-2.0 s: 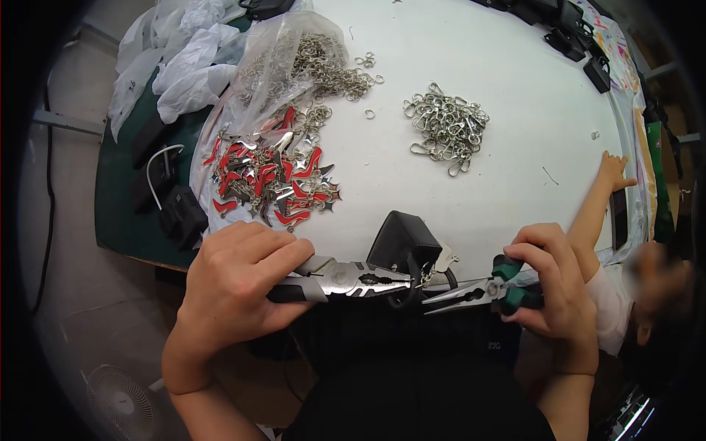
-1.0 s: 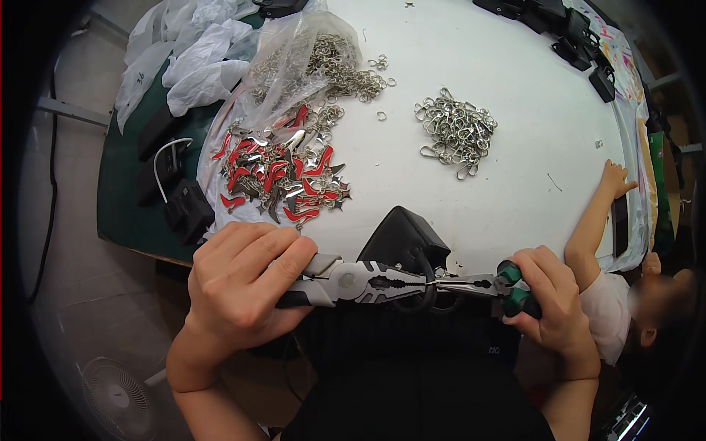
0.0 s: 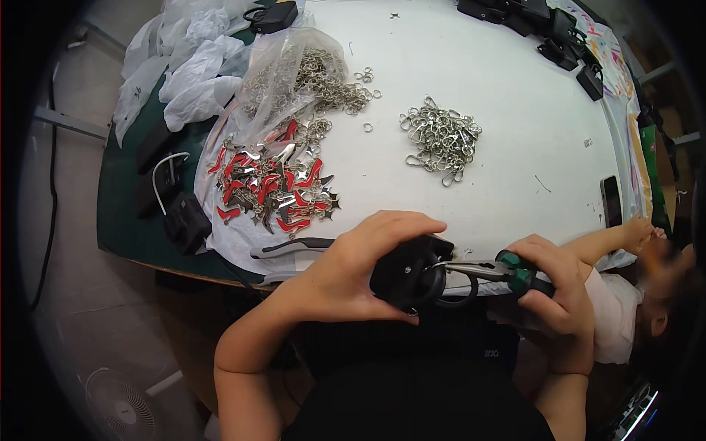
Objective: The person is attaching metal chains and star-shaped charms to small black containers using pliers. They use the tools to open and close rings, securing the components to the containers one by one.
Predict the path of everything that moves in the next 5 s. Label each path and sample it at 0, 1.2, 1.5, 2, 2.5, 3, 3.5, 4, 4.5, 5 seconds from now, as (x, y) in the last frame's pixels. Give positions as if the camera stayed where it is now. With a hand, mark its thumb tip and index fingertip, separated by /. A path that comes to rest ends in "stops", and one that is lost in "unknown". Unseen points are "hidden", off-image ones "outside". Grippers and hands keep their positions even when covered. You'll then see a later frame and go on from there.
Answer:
green-handled needle-nose pliers: (510, 273) (534, 190) stops
black mini handbag with red shoe charm: (410, 271) (230, 360) hidden hidden hidden hidden hidden hidden hidden hidden
black mini handbag: (277, 17) (277, 17) (277, 17) (277, 17) (277, 17) (277, 17) (271, 20) (267, 23) (401, 195) (385, 251)
small metal jump ring: (367, 128) (367, 128) (367, 118) (443, 144) (429, 179) (424, 198) (474, 173) (478, 177) (447, 232) (442, 239)
silver clasp with short chain: hidden hidden hidden (429, 162) (385, 180) (415, 201) (453, 175) (467, 176) hidden hidden
left hand: (413, 324)/(439, 224) (232, 397)/(240, 325) (233, 367)/(214, 299) (423, 180)/(426, 160) (383, 184)/(382, 180) (408, 206)/(406, 195) (331, 7)/(323, 2) (281, 22)/(258, 4) (366, 208)/(398, 115) (357, 228)/(382, 189)
right hand: (512, 300)/(513, 249) (434, 205)/(420, 183) (371, 120)/(368, 115) (449, 146)/(444, 144) (432, 184)/(424, 175) (429, 203)/(425, 195) (468, 181)/(481, 171) (466, 190)/(484, 180) (447, 239)/(447, 228) (442, 244)/(447, 232)

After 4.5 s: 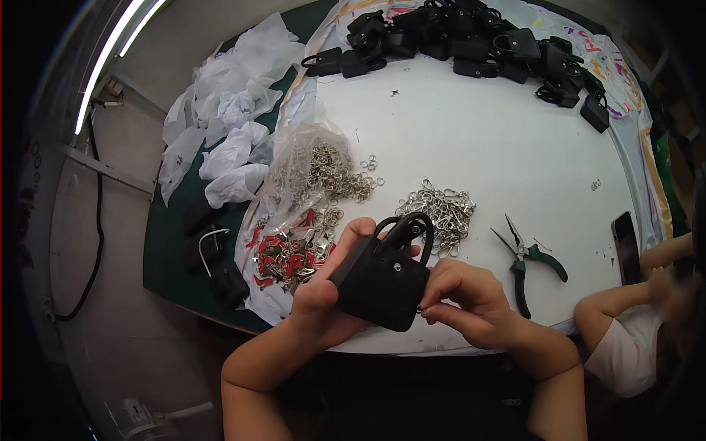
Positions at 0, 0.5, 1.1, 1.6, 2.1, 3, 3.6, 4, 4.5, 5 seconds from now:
gray-handled combination pliers: (351, 320) (351, 320) (351, 320) (351, 316) (352, 335) (334, 340) (328, 347) (322, 347) (329, 338) (346, 330)
green-handled needle-nose pliers: (524, 257) (524, 257) (524, 257) (524, 257) (524, 257) (540, 266) (466, 357) (468, 356) (479, 346) (488, 336)
black mini handbag: (382, 282) (382, 320) (386, 316) (394, 303) (398, 328) (412, 336) (395, 339) (392, 336) (407, 334) (402, 323)
small metal jump ring: (420, 310) (415, 318) (418, 305) hidden hidden (397, 345) (382, 356) (379, 354) (407, 342) (416, 333)
silver clasp with short chain: hidden hidden hidden hidden hidden (412, 325) (405, 333) (405, 329) (425, 321) (439, 323)
left hand: (342, 299)/(378, 219) (355, 303)/(380, 270) (372, 345)/(370, 301) (351, 334)/(333, 321) (337, 356)/(315, 341) (307, 355)/(298, 329) (298, 356)/(305, 321) (295, 356)/(293, 314) (319, 351)/(306, 317) (356, 350)/(336, 319)
right hand: (425, 314)/(424, 306) (423, 317)/(426, 308) (420, 310)/(421, 298) (419, 316)/(421, 309) (418, 341)/(420, 332) (538, 284)/(551, 250) (477, 370)/(481, 327) (468, 382)/(475, 334) (483, 368)/(490, 321) (487, 355)/(498, 307)

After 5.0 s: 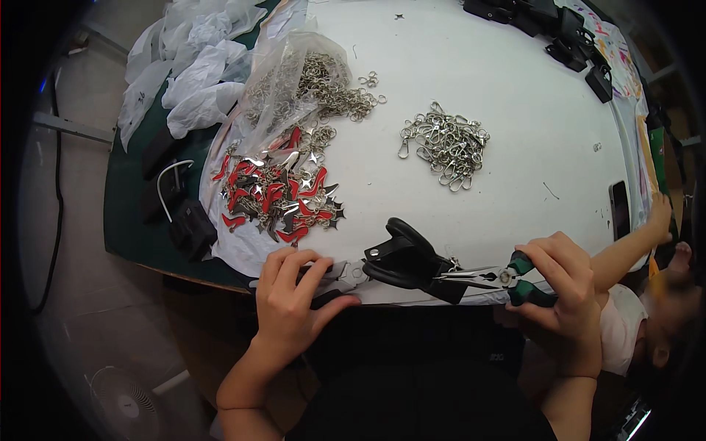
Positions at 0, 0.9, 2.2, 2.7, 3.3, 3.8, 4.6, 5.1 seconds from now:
green-handled needle-nose pliers: (513, 280) (519, 185) (523, 180) stops
black mini handbag: (417, 265) (429, 242) (429, 242) (429, 242) (429, 242) (429, 242) (429, 242) (435, 246)
small metal jump ring: hidden hidden (440, 176) (441, 176) (423, 196) (422, 201) (461, 173) (432, 229)
star and shoe charm on chain: hidden hidden (323, 190) (306, 173) (383, 187) (406, 201) (439, 192) (461, 218)
left hand: (349, 301)/(325, 263) (385, 198)/(387, 154) (325, 191)/(316, 180) (305, 171)/(307, 154) (384, 184)/(386, 165) (404, 206)/(407, 174) (428, 217)/(423, 211) (427, 262)/(414, 233)
right hand: (506, 304)/(523, 247) (500, 199)/(521, 159) (448, 180)/(448, 171) (447, 180)/(449, 173) (433, 198)/(427, 187) (430, 205)/(425, 199) (469, 173)/(463, 171) (441, 235)/(441, 225)

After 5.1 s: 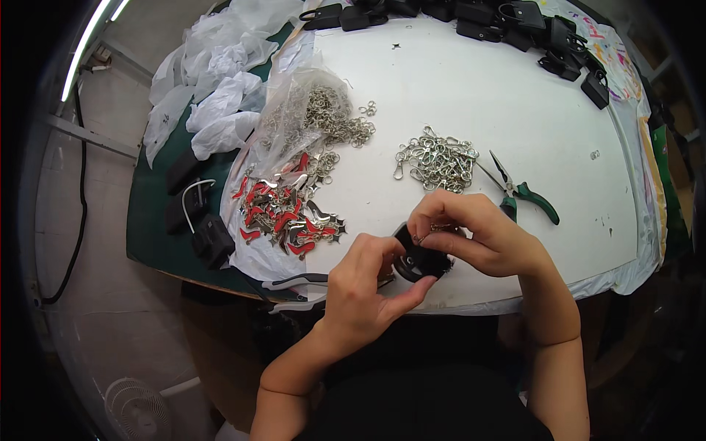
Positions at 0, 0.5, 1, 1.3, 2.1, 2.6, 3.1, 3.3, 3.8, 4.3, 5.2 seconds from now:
gray-handled combination pliers: (307, 291) (307, 291) (307, 291) (307, 291) (307, 291) (307, 291) (307, 291) (307, 291) (339, 289) (357, 306) (340, 300)
black mini handbag: (420, 257) (425, 278) (435, 289) (434, 290) (438, 298) (430, 304) (411, 260) (416, 261) (428, 266) (426, 265) (407, 270)
small metal jump ring: (417, 241) (435, 305) (441, 262) (441, 266) (444, 271) (449, 288) (440, 284) (439, 288) (436, 299) (434, 310) (418, 304)
star and shoe charm on chain: (443, 230) (464, 303) hidden hidden hidden hidden (472, 293) (471, 288) hidden hidden (425, 311)
left hand: (418, 273)/(403, 245) (405, 245)/(412, 228) (426, 273)/(432, 248) (427, 274)/(430, 246) (430, 279)/(439, 263) (437, 298)/(431, 274) (431, 294)/(430, 283) (401, 315)/(385, 291) (325, 319)/(311, 303) (336, 326)/(323, 302) (302, 309)/(302, 276)
right hand: (426, 247)/(424, 237) (441, 308)/(441, 300) (446, 266)/(448, 259) (446, 272)/(442, 259) (445, 276)/(444, 263) (453, 293)/(448, 281) (449, 284)/(454, 278) (445, 290)/(452, 281) (443, 304)/(449, 293) (435, 308)/(444, 298) (515, 220)/(538, 179)

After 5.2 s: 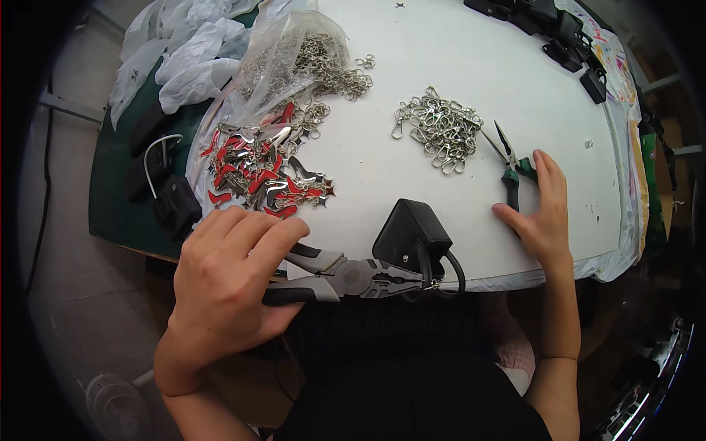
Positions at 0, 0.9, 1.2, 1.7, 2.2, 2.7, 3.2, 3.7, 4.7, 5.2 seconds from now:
gray-handled combination pliers: (336, 277) (316, 283) (316, 278) (317, 273) (321, 275) (315, 267) (327, 276) (331, 278) (328, 268) (326, 276)
green-handled needle-nose pliers: (516, 171) (496, 290) (497, 289) (492, 291) (499, 283) (503, 279) (502, 286) (501, 279) (487, 278) (493, 279)
black mini handbag: (413, 240) (402, 247) (395, 233) (397, 232) (408, 230) (415, 234) (413, 242) (408, 246) (388, 227) (391, 236)
small metal jump ring: (426, 280) (411, 294) (417, 281) (415, 277) (418, 279) (425, 277) (426, 292) (421, 280) (420, 259) (415, 274)
left hand: (285, 288)/(289, 247) (280, 288)/(275, 240) (287, 279)/(275, 232) (291, 269)/(275, 225) (285, 292)/(285, 234) (288, 286)/(270, 263) (282, 294)/(269, 266) (278, 304)/(265, 279) (280, 292)/(260, 274) (274, 297)/(255, 277)
right hand: (512, 196)/(540, 157) (496, 309)/(510, 249) (482, 314)/(501, 250) (475, 324)/(493, 255) (483, 302)/(507, 243) (489, 297)/(510, 239) (488, 300)/(509, 244) (497, 298)/(510, 239) (477, 307)/(493, 248) (489, 301)/(502, 242)

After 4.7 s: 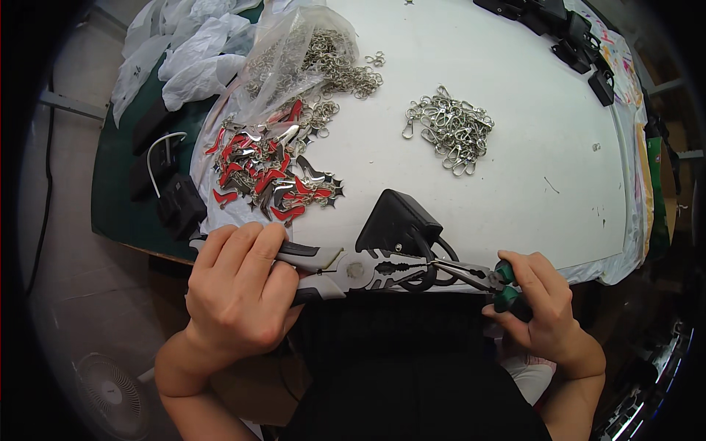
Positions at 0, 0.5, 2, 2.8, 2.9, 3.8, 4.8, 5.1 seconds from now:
gray-handled combination pliers: (340, 271) (337, 281) (297, 254) stops
green-handled needle-nose pliers: (500, 283) (506, 285) (556, 190) (556, 190) (556, 190) (556, 190) (556, 190) hidden
black mini handbag: (399, 229) (404, 238) (427, 283) (419, 282) (421, 283) (417, 283) (190, 350) (207, 326)
small metal jump ring: (431, 262) (427, 277) hidden hidden hidden hidden hidden hidden
star and shoe charm on chain: hidden hidden (465, 297) (442, 299) (441, 298) (447, 265) hidden hidden
left hand: (288, 294)/(269, 277) (282, 300)/(264, 280) (431, 325)/(460, 236) (434, 309)/(451, 256) (430, 307)/(448, 256) (429, 341)/(437, 231) (194, 377)/(186, 328) (207, 340)/(194, 308)
right hand: (485, 310)/(504, 251) (498, 303)/(513, 245) (493, 305)/(506, 276) (464, 303)/(460, 289) (465, 299)/(463, 286) (480, 245)/(474, 224) (429, 90)/(424, 86) (380, 51)/(375, 44)

